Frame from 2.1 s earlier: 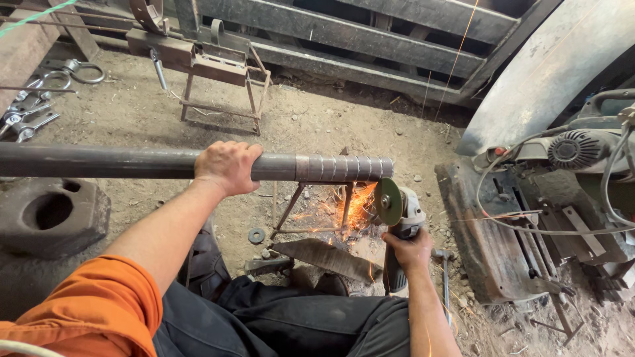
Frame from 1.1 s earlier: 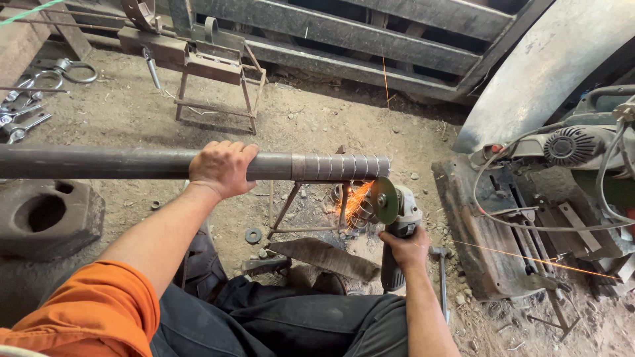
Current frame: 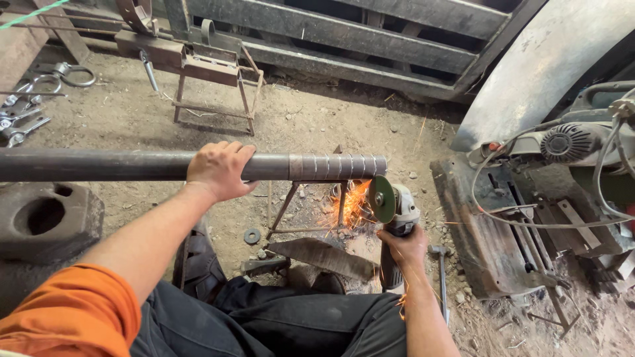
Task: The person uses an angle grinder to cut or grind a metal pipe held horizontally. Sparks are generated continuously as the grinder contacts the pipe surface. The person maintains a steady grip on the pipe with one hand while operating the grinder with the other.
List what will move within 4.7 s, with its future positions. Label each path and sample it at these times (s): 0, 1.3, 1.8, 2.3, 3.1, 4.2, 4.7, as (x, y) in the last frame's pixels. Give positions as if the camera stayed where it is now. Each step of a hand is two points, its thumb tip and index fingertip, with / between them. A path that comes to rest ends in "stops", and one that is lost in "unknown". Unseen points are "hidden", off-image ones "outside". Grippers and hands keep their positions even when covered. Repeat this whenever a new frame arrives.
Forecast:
left hand: (256, 186)/(248, 153) (251, 188)/(243, 164) (252, 188)/(243, 163) (253, 186)/(245, 161) (252, 179)/(246, 156) (248, 191)/(244, 166) (249, 189)/(243, 166)

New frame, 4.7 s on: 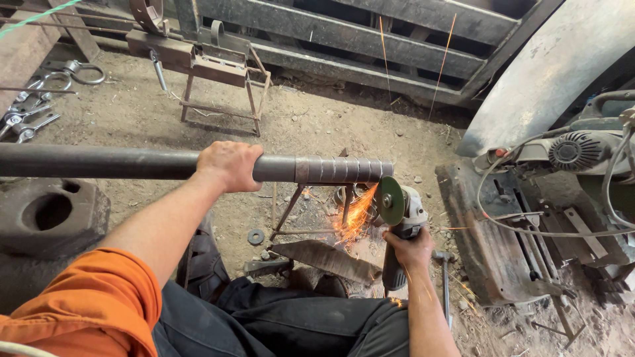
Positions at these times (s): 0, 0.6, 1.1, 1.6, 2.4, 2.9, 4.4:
left hand: (258, 185)/(251, 162) (258, 183)/(251, 160) (257, 179)/(253, 156) (262, 185)/(260, 154) (258, 185)/(258, 160) (261, 181)/(256, 158) (261, 181)/(261, 151)

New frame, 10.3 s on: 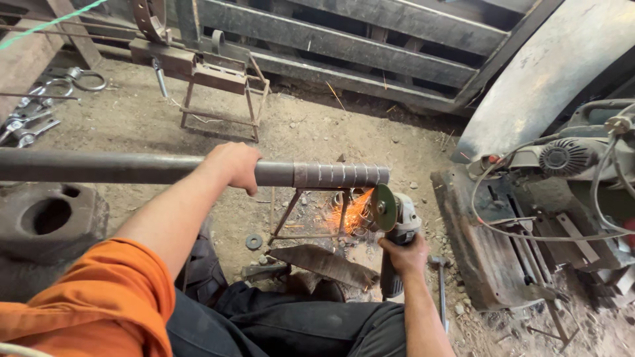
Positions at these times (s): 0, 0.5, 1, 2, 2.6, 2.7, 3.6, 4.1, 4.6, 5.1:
left hand: (253, 195)/(256, 167) (255, 189)/(257, 166) (255, 186)/(256, 164) (257, 181)/(253, 163) (260, 184)/(256, 161) (260, 190)/(259, 163) (259, 187)/(259, 162) (260, 187)/(257, 163) (261, 185)/(257, 162) (263, 180)/(258, 158)

